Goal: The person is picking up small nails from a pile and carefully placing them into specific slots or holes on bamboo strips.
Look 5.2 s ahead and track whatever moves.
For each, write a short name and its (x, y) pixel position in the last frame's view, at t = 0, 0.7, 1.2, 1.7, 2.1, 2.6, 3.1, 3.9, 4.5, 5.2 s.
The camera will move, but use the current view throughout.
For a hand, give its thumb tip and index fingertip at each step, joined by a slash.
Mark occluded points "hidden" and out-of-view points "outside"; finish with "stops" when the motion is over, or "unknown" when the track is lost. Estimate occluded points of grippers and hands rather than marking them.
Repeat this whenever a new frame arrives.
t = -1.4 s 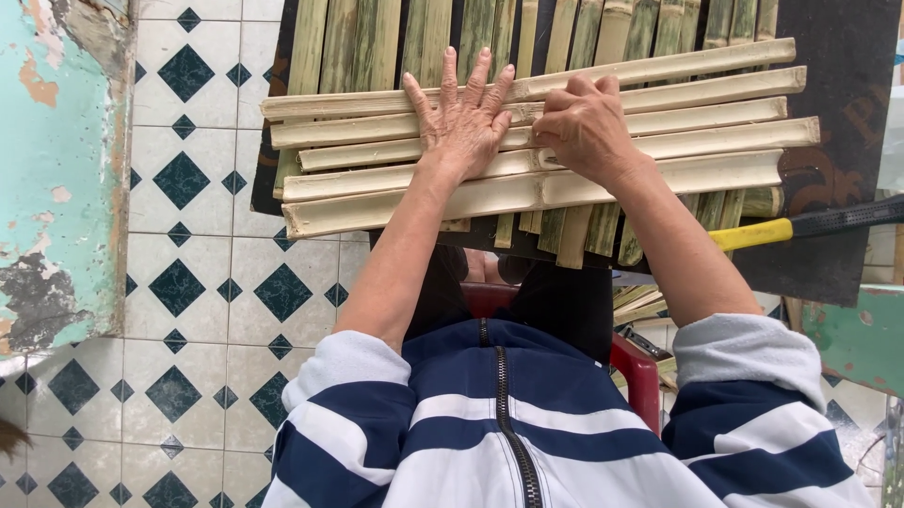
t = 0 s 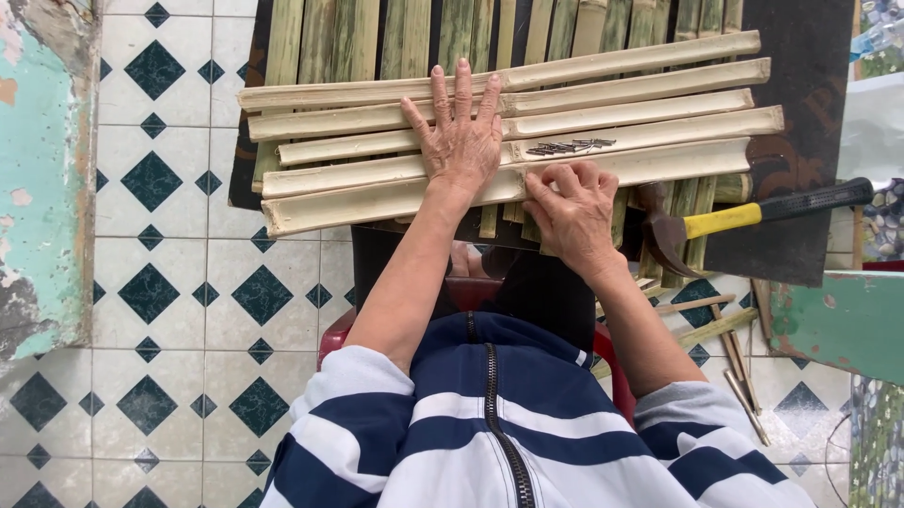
left hand: (497, 119)/(499, 72) (500, 118)/(495, 74) (500, 119)/(494, 73) (501, 118)/(494, 73) (502, 119)/(495, 73) (514, 140)/(511, 152) (511, 135)/(521, 144) (528, 129)/(528, 138) (536, 168)/(531, 174) (510, 141)/(519, 147)
right hand: (523, 198)/(526, 177) (577, 96)/(571, 81) (568, 141)/(574, 141) (566, 139)/(574, 142) (561, 137)/(569, 143) (579, 153)/(585, 157) (574, 158)/(583, 162) (558, 143)/(559, 144) (562, 173)/(561, 171) (613, 136)/(617, 138)

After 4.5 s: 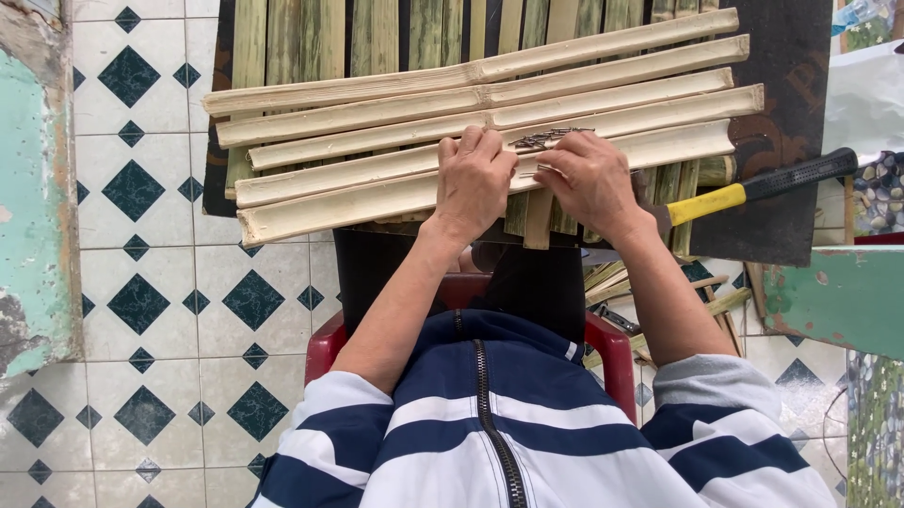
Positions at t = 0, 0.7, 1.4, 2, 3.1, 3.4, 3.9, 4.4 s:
left hand: (513, 163)/(508, 169) (486, 136)/(497, 141) (493, 130)/(499, 144) (540, 133)/(534, 140) (503, 144)/(501, 141) (495, 127)/(500, 138) (502, 147)/(499, 144) (505, 180)/(505, 183)
right hand: (540, 167)/(539, 164) (591, 125)/(596, 127) (578, 130)/(586, 132) (578, 121)/(593, 132) (565, 160)/(568, 163) (561, 153)/(569, 156) (557, 134)/(558, 139) (546, 121)/(556, 122)

